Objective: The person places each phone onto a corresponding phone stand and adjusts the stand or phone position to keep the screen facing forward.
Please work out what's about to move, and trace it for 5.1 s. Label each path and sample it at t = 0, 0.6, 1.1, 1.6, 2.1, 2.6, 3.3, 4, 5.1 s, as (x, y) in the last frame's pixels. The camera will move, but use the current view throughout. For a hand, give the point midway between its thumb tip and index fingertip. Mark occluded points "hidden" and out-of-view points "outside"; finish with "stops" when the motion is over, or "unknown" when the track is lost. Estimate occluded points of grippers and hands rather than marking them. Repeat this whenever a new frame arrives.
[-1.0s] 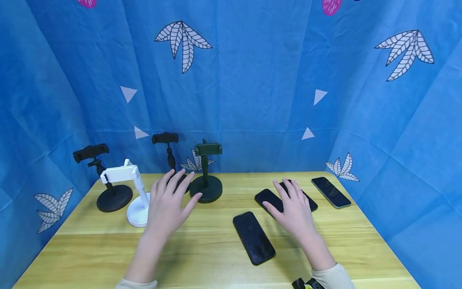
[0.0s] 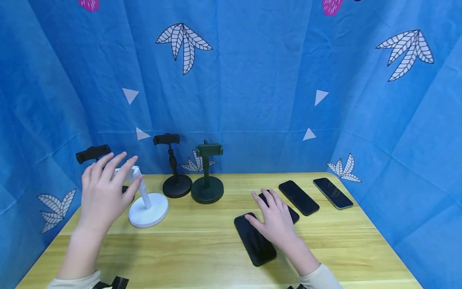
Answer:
black phone stand: (95, 153) (95, 153) (95, 153) (95, 153) (104, 177) (103, 176) (97, 184) (90, 196) (85, 202)
left hand: (141, 168) (107, 155) (90, 156) (86, 155) (90, 156) (86, 157) (73, 167) (59, 174) (56, 183)
right hand: (250, 203) (243, 208) (239, 211) (239, 213) (239, 215) (238, 216) (236, 221) stops

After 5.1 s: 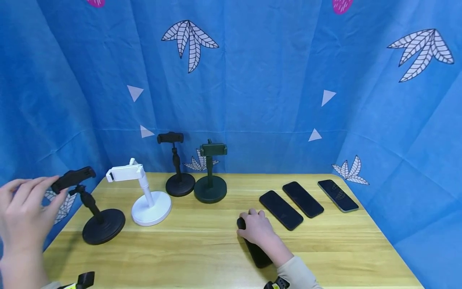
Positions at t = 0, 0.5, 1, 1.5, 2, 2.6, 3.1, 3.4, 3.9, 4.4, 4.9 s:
black smartphone: (255, 242) (255, 242) (253, 242) (251, 237) (248, 230) (245, 223) (242, 219) (237, 216) (226, 211) (215, 208) (202, 204)
right hand: (240, 222) (241, 223) (239, 223) (237, 215) (236, 208) (233, 205) (232, 201) (227, 199) (215, 196) (206, 193) (192, 190)

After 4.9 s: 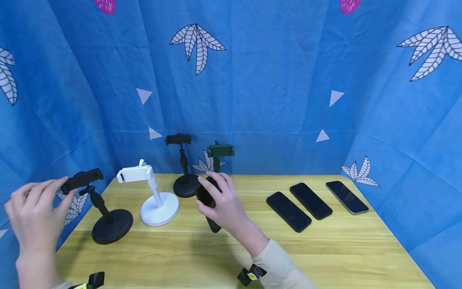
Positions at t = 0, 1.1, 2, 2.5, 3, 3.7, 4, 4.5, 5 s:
black phone stand: (97, 201) (97, 199) (99, 198) (99, 198) (99, 197) (100, 201) (104, 209) (105, 211) (108, 219)
black smartphone: (210, 205) (188, 202) (164, 201) (152, 199) (138, 194) (116, 189) (111, 189) (105, 188) (93, 187)
right hand: (200, 190) (178, 189) (154, 189) (142, 186) (127, 182) (101, 177) (97, 175) (92, 174) (80, 175)

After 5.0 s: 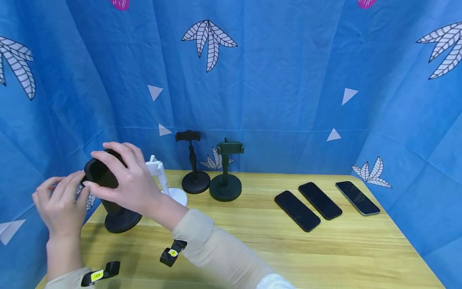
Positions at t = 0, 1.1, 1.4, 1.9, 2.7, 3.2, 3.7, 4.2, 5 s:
black phone stand: (120, 213) (119, 208) (118, 206) (117, 205) (115, 200) stops
black smartphone: (107, 181) (96, 176) (95, 174) (91, 174) (91, 171) (93, 168) stops
right hand: (95, 169) (86, 165) (86, 162) (81, 162) (80, 159) (81, 152) (80, 151) stops

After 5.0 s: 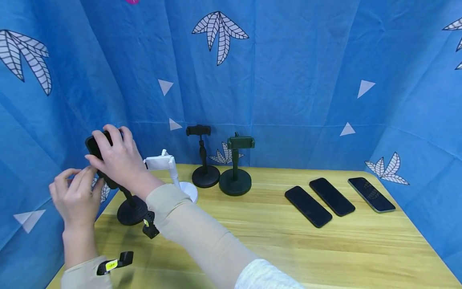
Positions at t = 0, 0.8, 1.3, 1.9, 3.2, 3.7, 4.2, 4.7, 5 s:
black phone stand: (126, 193) (126, 190) (126, 191) (127, 194) (128, 207) (128, 203) (127, 196) (125, 193) (124, 191)
right hand: (96, 144) (100, 143) (98, 144) (98, 146) (98, 151) (98, 150) (100, 150) (103, 152) (106, 154)

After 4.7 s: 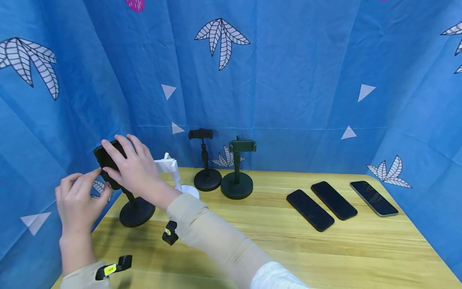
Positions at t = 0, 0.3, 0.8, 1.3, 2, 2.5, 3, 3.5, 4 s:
black phone stand: (128, 194) (128, 192) (126, 190) (150, 210) stops
left hand: (105, 175) (105, 175) (102, 174) (104, 173) (110, 171) (126, 171) (152, 169) (161, 170) (161, 168)
right hand: (108, 154) (111, 156) (127, 158) (139, 158) (164, 160) (185, 161) (211, 161) (237, 163) (260, 165)

